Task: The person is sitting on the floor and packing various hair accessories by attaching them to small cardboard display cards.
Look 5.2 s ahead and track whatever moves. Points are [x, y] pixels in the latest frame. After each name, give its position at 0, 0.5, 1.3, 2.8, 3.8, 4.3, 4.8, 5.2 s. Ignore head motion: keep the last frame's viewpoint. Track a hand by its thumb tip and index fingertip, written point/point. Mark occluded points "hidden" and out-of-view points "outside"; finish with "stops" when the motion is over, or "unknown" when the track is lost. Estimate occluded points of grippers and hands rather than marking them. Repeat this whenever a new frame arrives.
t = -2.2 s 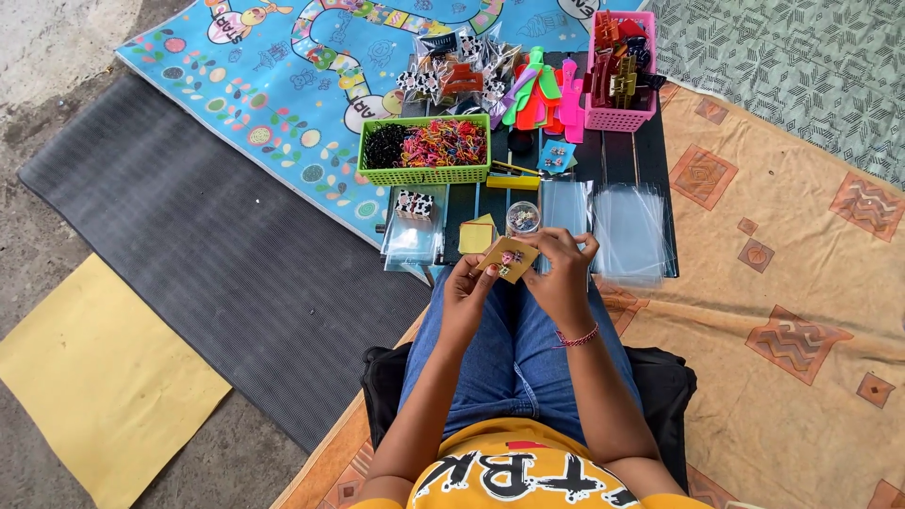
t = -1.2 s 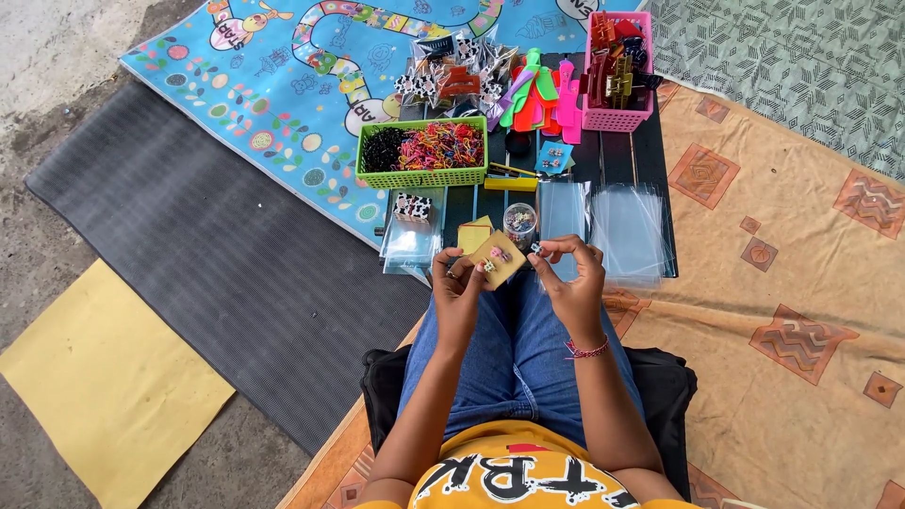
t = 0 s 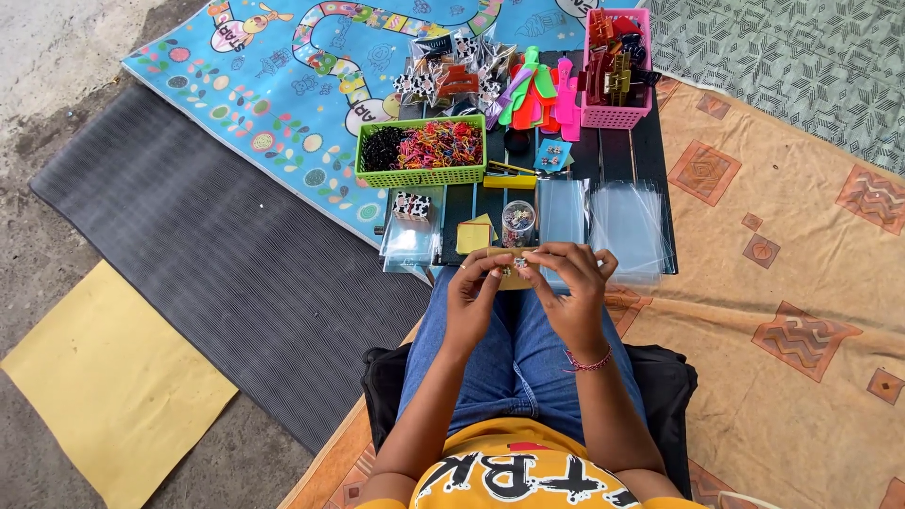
tan display card with mini clips: [506, 267] [518, 256] [526, 251] [520, 257] [586, 166] [572, 159] stops
black and white mini claw clip: [520, 263] [528, 258] [531, 257] [516, 265] [584, 173] [571, 162] stops
left hand: [499, 267]/[511, 259] [501, 263]/[506, 240] [520, 268]/[517, 260] [502, 263]/[498, 250] [477, 281]/[482, 276] [489, 290]/[495, 288] stops
right hand: [520, 263]/[519, 251] [525, 261]/[526, 255] [532, 255]/[533, 252] [533, 254]/[541, 228] [595, 186]/[589, 175] [586, 169]/[584, 166] [580, 143]/[576, 141] [449, 243]/[446, 240]

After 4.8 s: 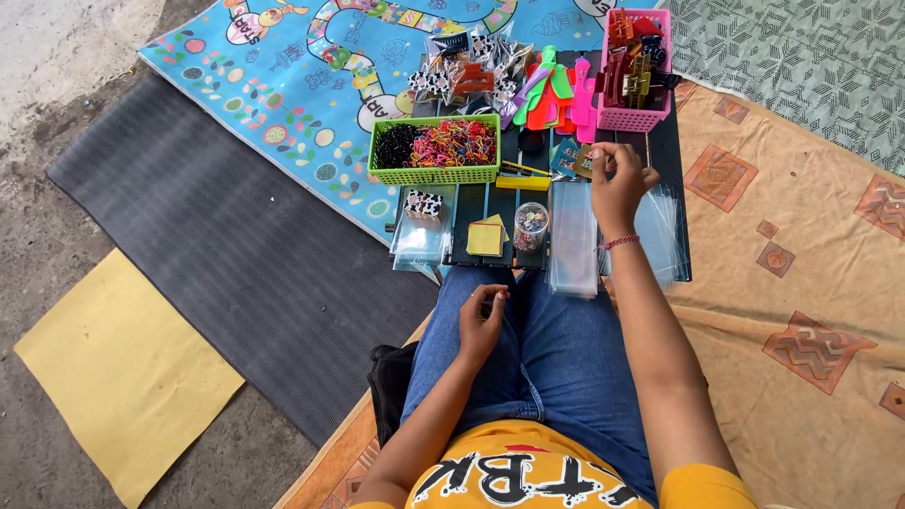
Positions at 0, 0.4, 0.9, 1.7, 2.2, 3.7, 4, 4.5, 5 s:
yellow display card: [485, 239] [485, 239] [483, 236] [461, 236] [492, 241] [496, 293] [493, 294] stops
left hand: [500, 293]/[507, 290] [498, 293]/[505, 293] [498, 293]/[505, 296] [496, 294]/[504, 294] [454, 272]/[472, 269] [491, 290]/[492, 286] [488, 289]/[490, 286] stops
right hand: [597, 147]/[592, 145] [460, 245]/[457, 242] [478, 248]/[484, 253] [473, 241]/[477, 242] [513, 249]/[511, 244] [521, 220]/[525, 197] [527, 216]/[528, 208] [536, 210]/[542, 205] [529, 201]/[529, 198]

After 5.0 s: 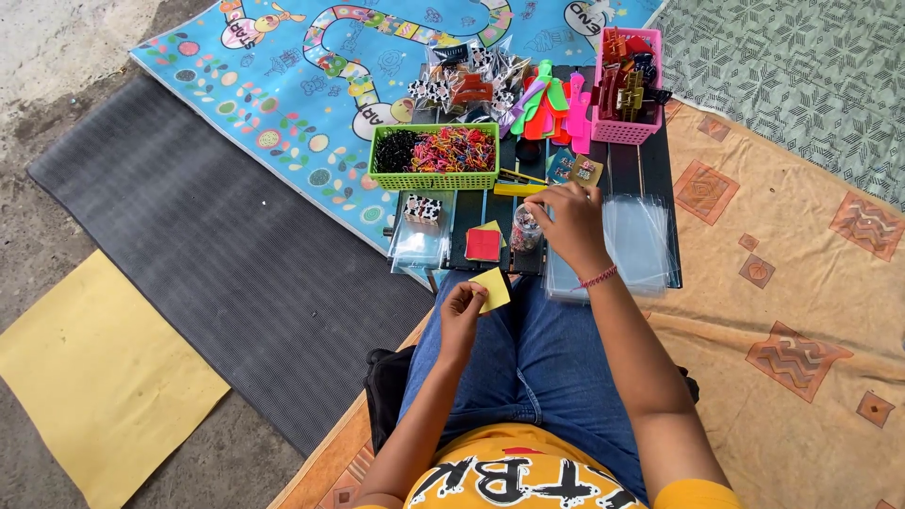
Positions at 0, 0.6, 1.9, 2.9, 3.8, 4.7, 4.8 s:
yellow display card: [489, 291] [512, 302] [510, 304] [511, 256] [529, 260] [536, 260] [538, 260]
white mini claw clip: hidden hidden [514, 298] [531, 270] [545, 268] stops
left hand: [483, 290]/[483, 291] [504, 293]/[515, 292] [513, 303]/[517, 298] [501, 265]/[471, 228] [531, 269]/[531, 261] stops
right hand: [529, 205]/[529, 203] [506, 294]/[501, 283] [516, 304]/[516, 295] [530, 275]/[535, 265] [546, 268]/[549, 263] stops

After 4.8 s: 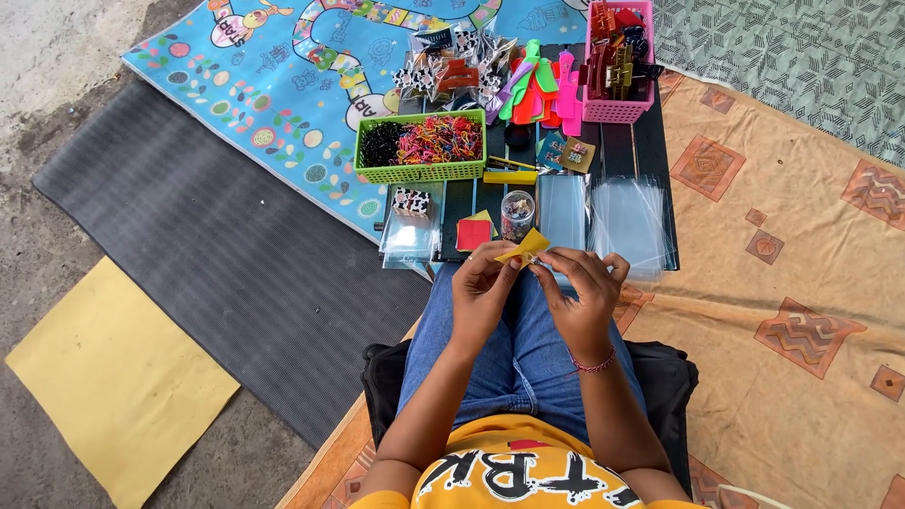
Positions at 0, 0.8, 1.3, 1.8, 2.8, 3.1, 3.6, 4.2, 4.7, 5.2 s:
yellow display card: [523, 249] [525, 251] [507, 250] [449, 269] [445, 276] stops
white mini claw clip: [533, 259] [533, 257] [510, 254] [453, 272] [449, 279] stops
left hand: [517, 258]/[519, 250] [520, 260]/[522, 250] [494, 255]/[496, 244] [436, 270]/[441, 264] [432, 277]/[438, 272] stops
right hand: [532, 259]/[536, 252] [532, 258]/[536, 250] [534, 252]/[534, 239] [519, 204]/[520, 213] [500, 209]/[511, 220] [504, 203]/[511, 214] [505, 221]/[508, 213] [507, 225]/[509, 216] stops

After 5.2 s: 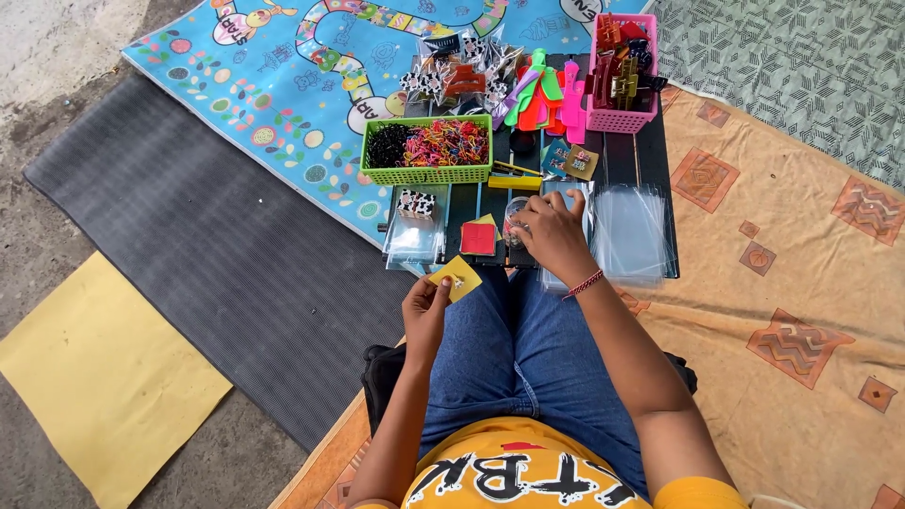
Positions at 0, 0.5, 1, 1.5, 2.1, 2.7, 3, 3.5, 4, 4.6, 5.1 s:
yellow display card: [455, 279] [457, 278] [497, 278] [513, 262] [514, 263] [512, 269] [519, 268] [520, 244] [538, 243] [556, 242] [553, 238]
white mini claw clip: [458, 283] [460, 283] [499, 282] hidden hidden hidden hidden [524, 252] [541, 251] hidden hidden
white mini claw clip: hidden hidden [498, 244] [512, 260] [510, 260] [521, 264] [523, 268] [539, 258] [554, 248] hidden hidden
left hand: [443, 281]/[448, 275] [447, 281]/[448, 269] [486, 279]/[497, 272] [508, 269]/[517, 258] [508, 266]/[517, 255] [512, 270]/[521, 263] [515, 272]/[523, 264] [508, 253]/[521, 231] [532, 245]/[531, 224] [546, 254]/[550, 238] [547, 259]/[548, 239]
right hand: [516, 229]/[518, 222] [521, 211]/[514, 206] [497, 251]/[496, 246] [511, 260]/[511, 258] [517, 266]/[512, 265] [522, 268]/[519, 252] [526, 269]/[523, 260] [538, 261]/[539, 252] [554, 244]/[558, 243] stops

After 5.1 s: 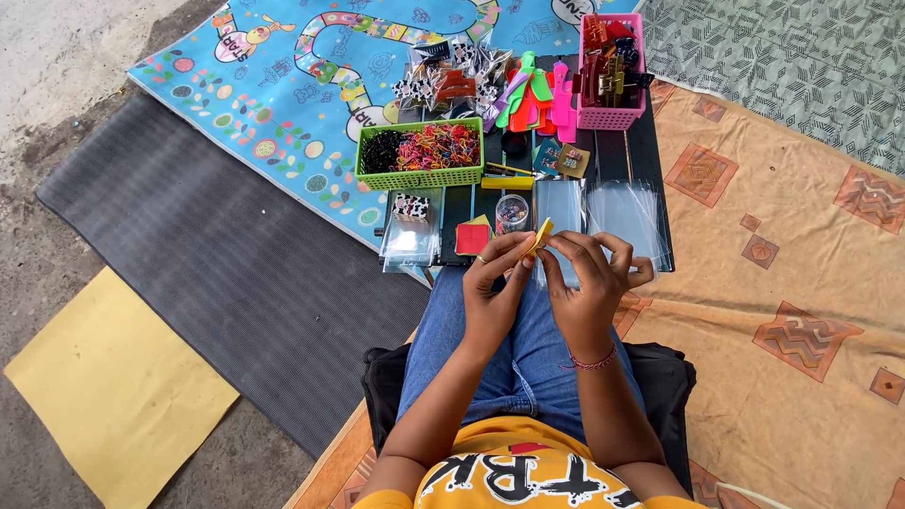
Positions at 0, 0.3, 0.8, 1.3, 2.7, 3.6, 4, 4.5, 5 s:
yellow display card: [539, 238] [538, 239] [529, 246] [525, 252] [536, 256] [533, 255] stops
white mini claw clip: hidden hidden [531, 241] [521, 256] [530, 259] [528, 259] [521, 256] [526, 261] [529, 256]
left hand: [534, 258]/[534, 238] [536, 258]/[537, 236] [511, 247]/[511, 231] [520, 256]/[514, 242] [518, 257]/[520, 255] [529, 257]/[531, 253] [523, 253]/[522, 251] [531, 262]/[527, 255] [526, 265]/[524, 256]
right hand: [537, 241]/[544, 236] [537, 243]/[544, 238] [546, 247]/[562, 219] [530, 264]/[556, 225] [551, 255]/[565, 231] [542, 255]/[560, 233] [530, 264]/[544, 248] [531, 261]/[530, 252] [529, 262]/[533, 249]

